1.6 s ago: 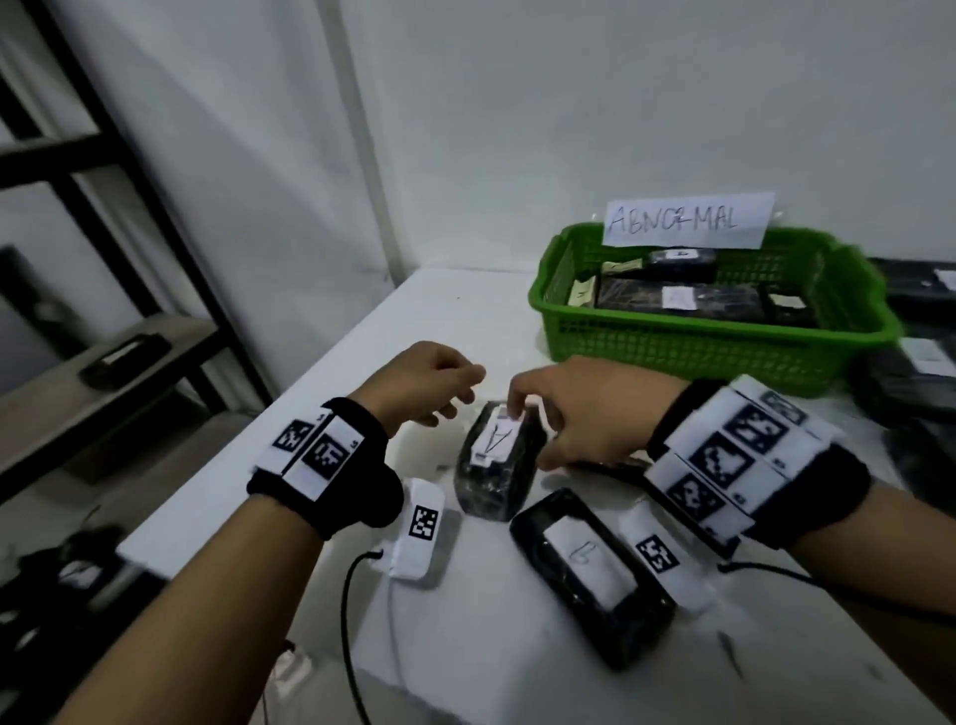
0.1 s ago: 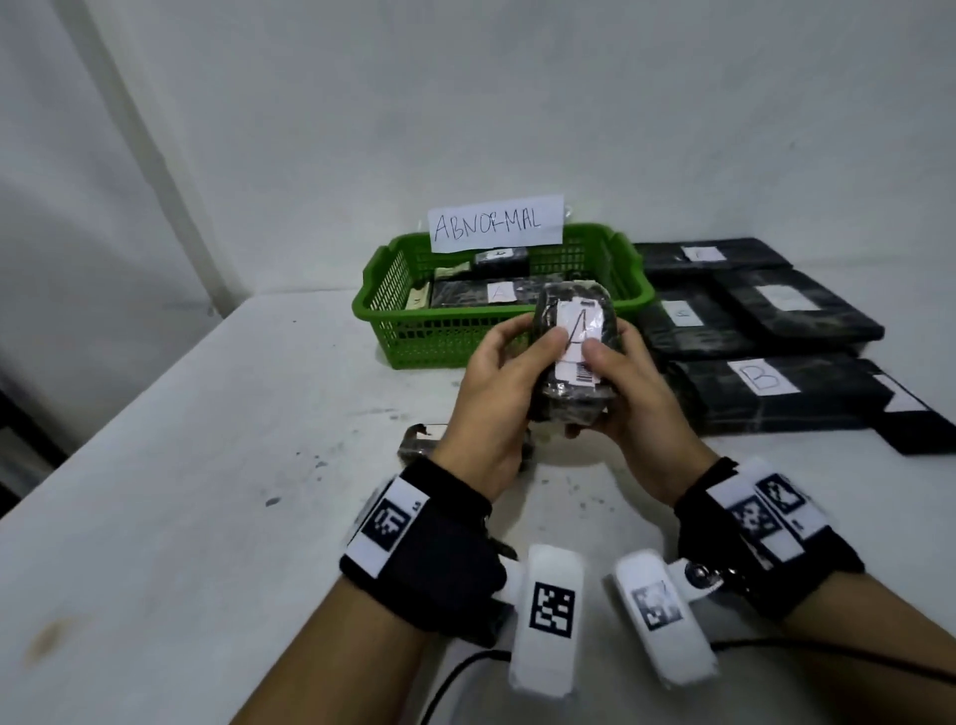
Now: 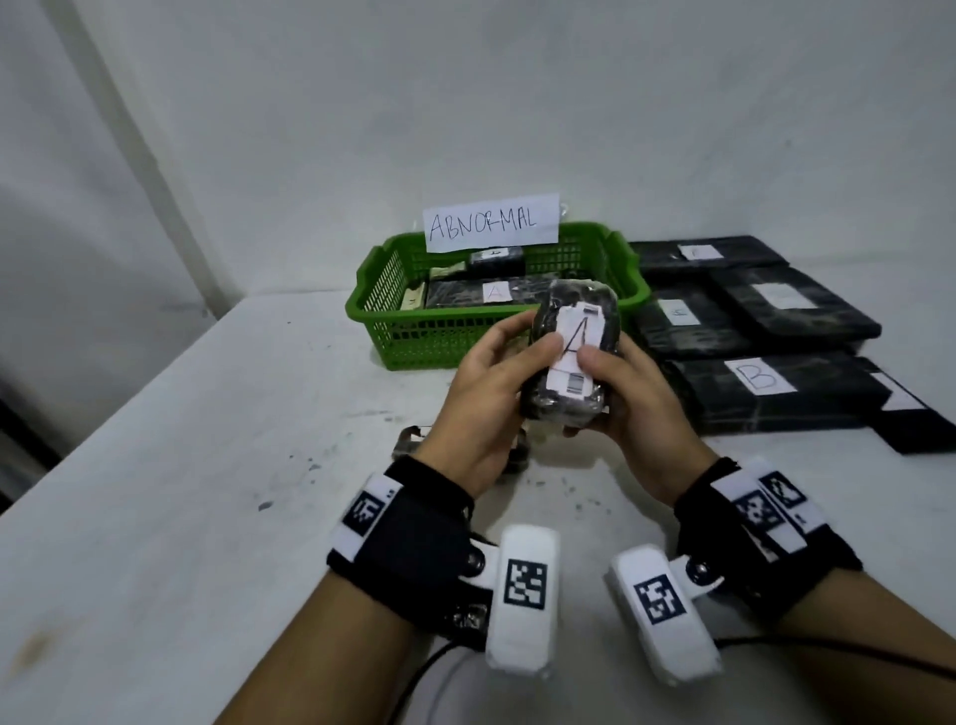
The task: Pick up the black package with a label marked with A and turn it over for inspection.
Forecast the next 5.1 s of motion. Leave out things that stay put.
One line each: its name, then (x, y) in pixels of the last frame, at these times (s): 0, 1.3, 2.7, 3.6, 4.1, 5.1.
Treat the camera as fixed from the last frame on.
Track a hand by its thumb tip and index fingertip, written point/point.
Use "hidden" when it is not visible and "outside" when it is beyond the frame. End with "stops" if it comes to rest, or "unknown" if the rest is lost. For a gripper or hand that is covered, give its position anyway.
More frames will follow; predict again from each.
black wrapped package with red A barcode label: (574, 353) (506, 250) (509, 275) (516, 248) (521, 252) (524, 246)
left hand: (557, 345)/(548, 319) (497, 253)/(479, 223) (476, 239)/(485, 231) (505, 275)/(504, 227) (485, 227)/(498, 238) (499, 245)/(496, 190)
right hand: (575, 349)/(564, 327) (521, 215)/(506, 220) (508, 244)/(525, 246) (532, 213)/(492, 224) (486, 290)/(521, 188) (509, 250)/(519, 222)

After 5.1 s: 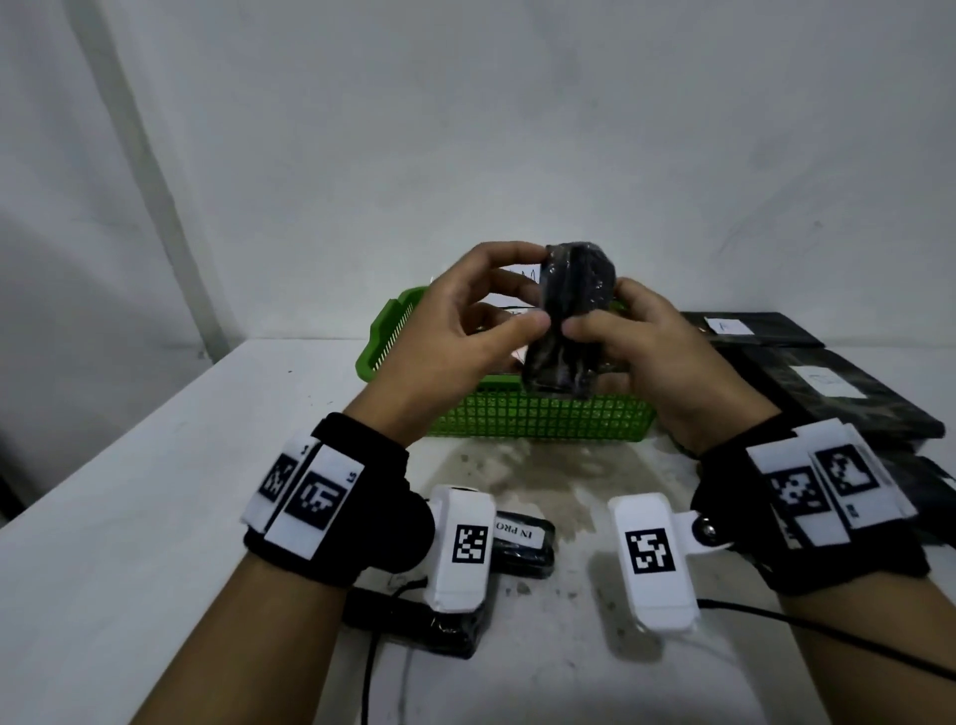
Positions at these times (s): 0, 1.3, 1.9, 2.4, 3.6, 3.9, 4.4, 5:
black wrapped package with red A barcode label: (569, 318) (561, 298) (554, 316) (560, 311) (511, 306) (510, 324) (472, 284) (438, 370)
left hand: (544, 318)/(543, 258) (548, 329)/(526, 280) (542, 329)/(537, 306) (536, 322)/(529, 306) (476, 277)/(445, 268) (454, 288)/(440, 304) (395, 262)/(397, 265) (387, 287)/(390, 289)
right hand: (552, 323)/(560, 291) (577, 283)/(567, 282) (567, 312)/(577, 288) (559, 323)/(553, 295) (498, 356)/(525, 275) (530, 363)/(528, 289) (500, 296)/(487, 266) (476, 391)/(452, 368)

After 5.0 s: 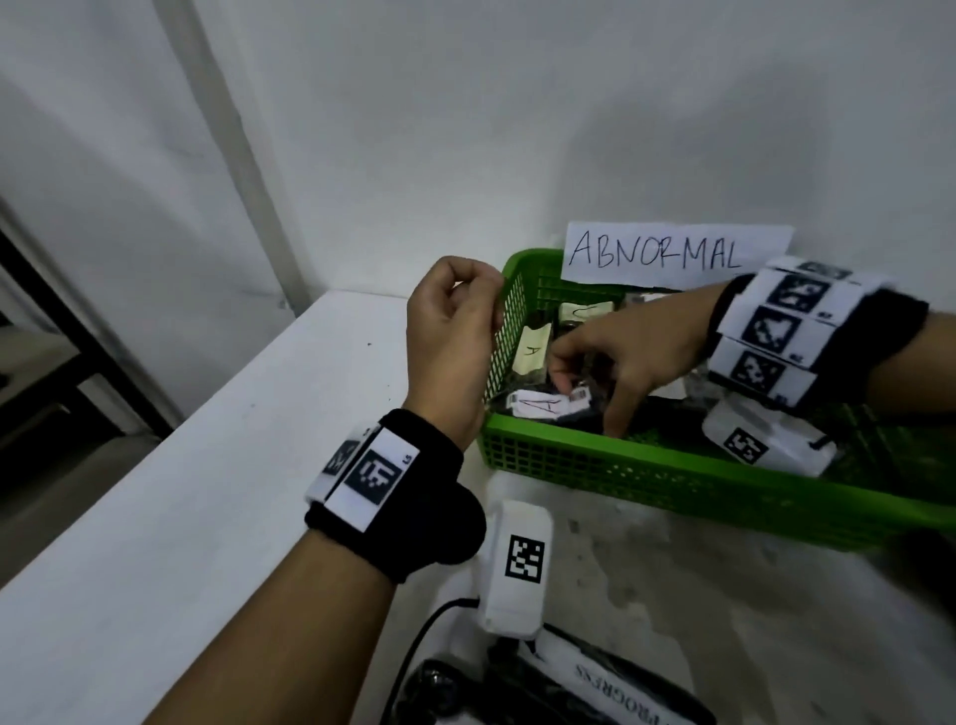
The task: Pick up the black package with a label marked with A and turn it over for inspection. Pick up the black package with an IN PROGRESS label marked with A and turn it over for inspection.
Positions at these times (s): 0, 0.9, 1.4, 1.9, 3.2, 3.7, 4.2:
slim black package with IN PROGRESS and blue A labels: (605, 688) (605, 688) (590, 662) (734, 565) (931, 388) (870, 413) (866, 422)
left hand: (493, 280)/(498, 290) (507, 293)/(513, 307) (547, 443)/(556, 476) (725, 532)/(673, 537) (909, 443)/(871, 404) (864, 440)/(849, 460) (821, 448)/(874, 423)
right hand: (600, 436)/(569, 393) (640, 331)/(630, 319) outside/(617, 682) (744, 655)/(809, 643) outside (953, 439)/outside outside

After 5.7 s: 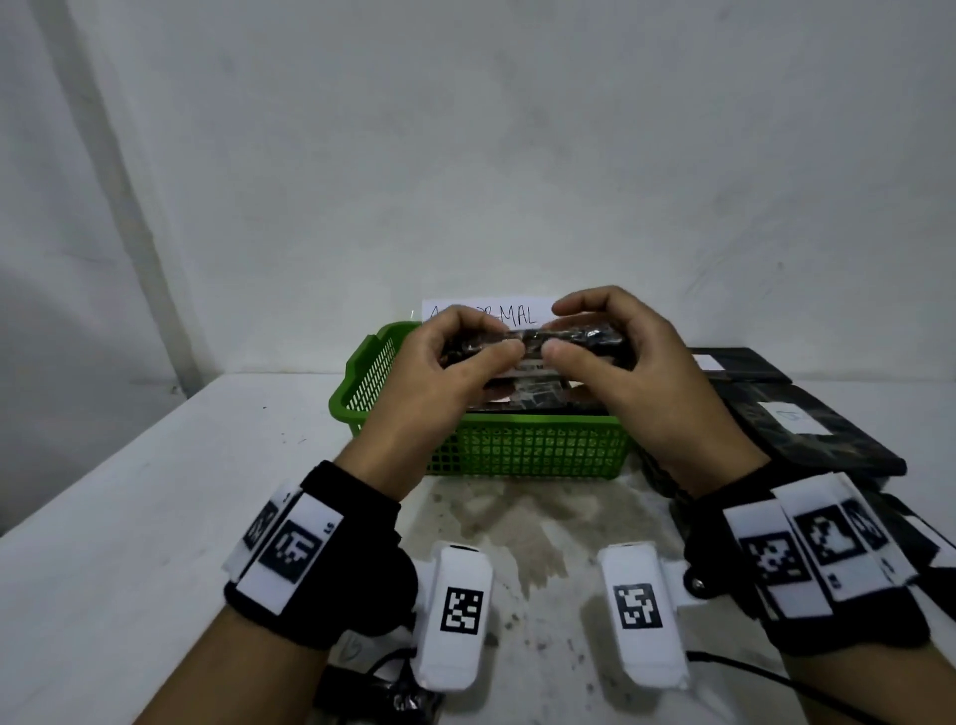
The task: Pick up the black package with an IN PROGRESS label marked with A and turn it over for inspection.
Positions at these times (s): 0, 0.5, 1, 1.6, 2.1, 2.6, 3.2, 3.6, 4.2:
slim black package with IN PROGRESS and blue A labels: (535, 350) (535, 361) (537, 380) (558, 398) (532, 358) (546, 367) (546, 350) (566, 356) (570, 357)
left hand: (516, 344)/(511, 338) (520, 379)/(522, 326) (526, 385)/(520, 357) (539, 372)/(580, 378) (505, 325)/(552, 354) (527, 326)/(555, 359) (545, 376)/(533, 339) (555, 405)/(541, 365) (538, 404)/(552, 343)
right hand: (543, 347)/(551, 318) (556, 393)/(555, 330) (556, 372)/(551, 321) (552, 347)/(555, 317) (554, 391)/(535, 308) (548, 408)/(542, 306) (553, 393)/(568, 283) (552, 373)/(554, 340) (608, 295)/(532, 331)

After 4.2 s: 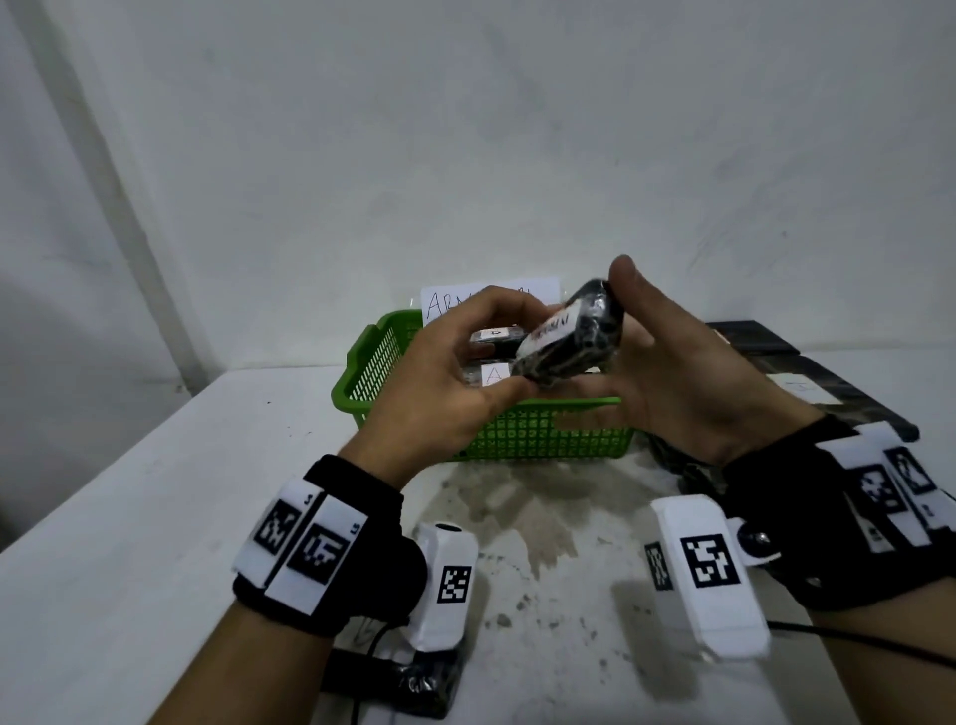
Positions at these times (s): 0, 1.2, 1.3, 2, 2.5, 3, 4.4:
slim black package with IN PROGRESS and blue A labels: (569, 335) (562, 347) (557, 345) (528, 348) (518, 371) (526, 332) (509, 399)
left hand: (539, 384)/(550, 321) (540, 391)/(547, 321) (538, 383)/(543, 316) (496, 352)/(487, 302) (477, 393)/(470, 361) (492, 331)/(481, 294) (439, 308)/(437, 310)
right hand: (605, 268)/(530, 311) (559, 336)/(563, 306) (553, 333)/(561, 303) (571, 351)/(559, 323) (557, 403)/(568, 368) (542, 365)/(540, 322) (491, 333)/(516, 315)

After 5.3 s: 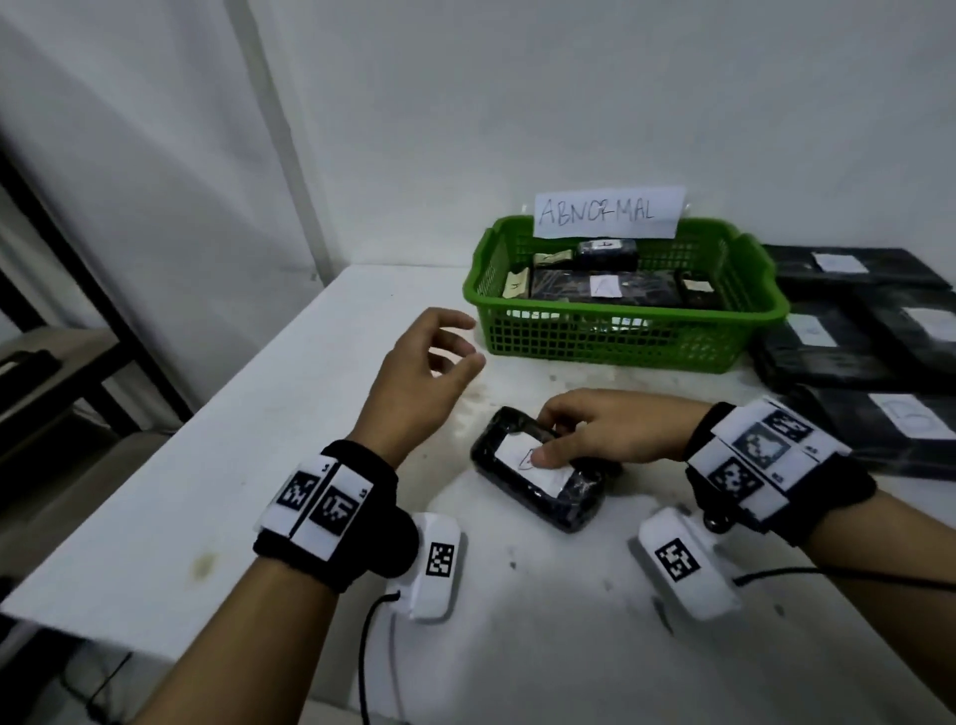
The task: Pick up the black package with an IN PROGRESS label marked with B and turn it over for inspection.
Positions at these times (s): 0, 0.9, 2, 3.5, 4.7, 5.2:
black wrapped package with white B label: (538, 468) (663, 366) (672, 275) (681, 257) (710, 234) (697, 256)
left hand: (481, 352)/(478, 328) (653, 357)/(646, 354) (655, 268)/(642, 265) (668, 247)/(655, 210) (699, 235)/(683, 214) (678, 235)/(687, 210)
right hand: (525, 455)/(540, 447) (694, 366)/(678, 362) (681, 280)/(694, 270) (700, 230)/(711, 202) (724, 227)/(743, 213) (733, 248)/(726, 199)

